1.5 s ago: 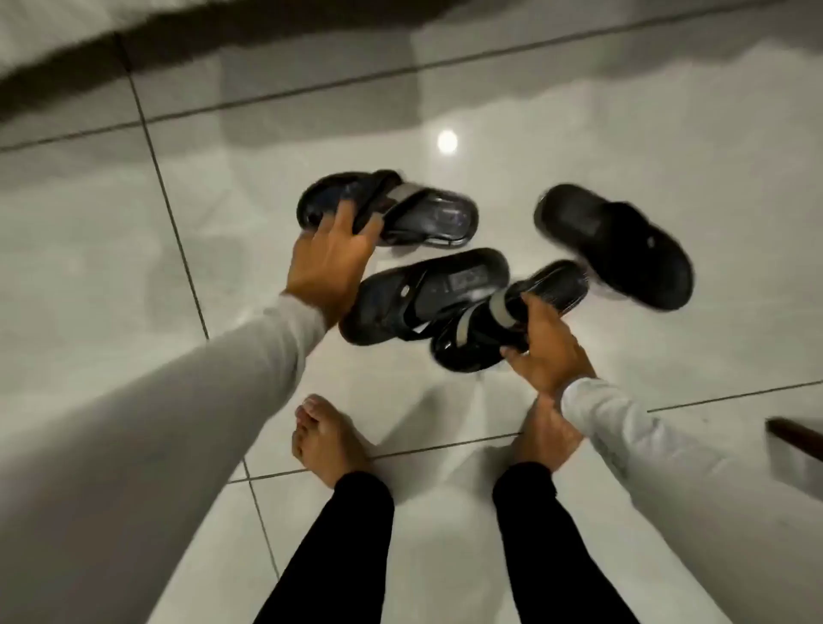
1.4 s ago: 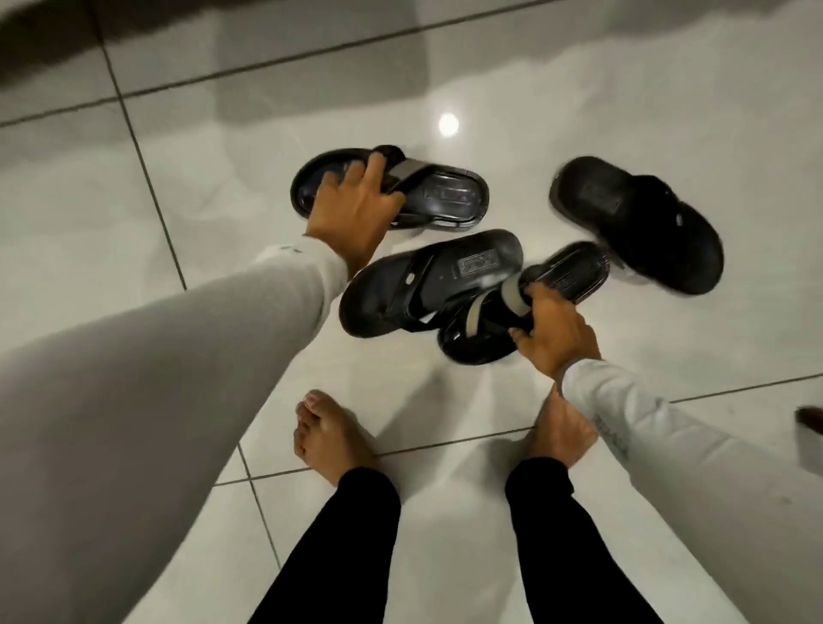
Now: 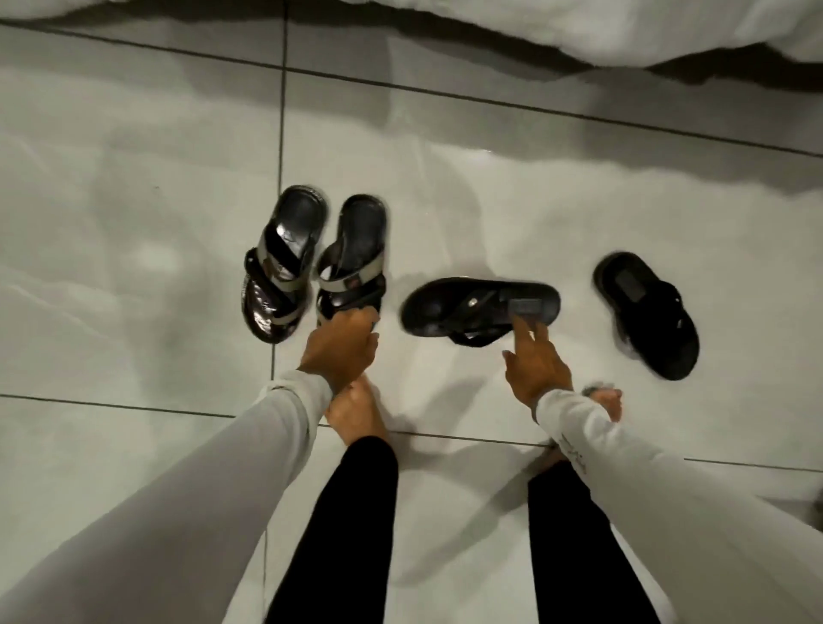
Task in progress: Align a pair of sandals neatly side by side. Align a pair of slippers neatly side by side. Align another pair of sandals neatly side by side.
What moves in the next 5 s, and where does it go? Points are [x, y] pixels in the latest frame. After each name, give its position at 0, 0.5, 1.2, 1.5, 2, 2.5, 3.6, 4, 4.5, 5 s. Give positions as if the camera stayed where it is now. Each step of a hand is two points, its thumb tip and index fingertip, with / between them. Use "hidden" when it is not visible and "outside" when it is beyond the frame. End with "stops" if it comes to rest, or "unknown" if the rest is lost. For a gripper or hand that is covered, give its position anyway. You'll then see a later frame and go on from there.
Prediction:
black sandal with grey straps: [284, 264] [284, 264] [284, 264] [284, 264] [284, 264] [284, 264] [284, 264] [289, 260] [360, 224] [363, 193]
black sandal with grey straps: [354, 264] [354, 264] [354, 264] [354, 264] [354, 264] [354, 264] [354, 264] [351, 271] [413, 226] [418, 197]
black flip-flop slipper: [480, 309] [487, 310] [521, 284] [531, 284] [611, 284] [667, 247] [656, 248] stops
black flip-flop slipper: [647, 315] [645, 310] [605, 280] [609, 277] [684, 267] [748, 250] [693, 267] stops
left hand: [371, 334]/[374, 321] [481, 317]/[455, 292] [529, 300]/[512, 325] [538, 304]/[510, 252] [610, 256]/[576, 233] [655, 230]/[652, 226] [337, 328]/[299, 273] [278, 279]/[264, 234] [345, 231]/[325, 193] [353, 217]/[324, 175]
right hand: [511, 356]/[516, 316] [656, 339]/[695, 341] [589, 312]/[594, 327] [593, 342]/[606, 293] [671, 314]/[681, 290] [724, 290]/[736, 271] [415, 332]/[427, 270] [353, 303]/[360, 253] [414, 245]/[426, 206] [426, 229]/[444, 173]

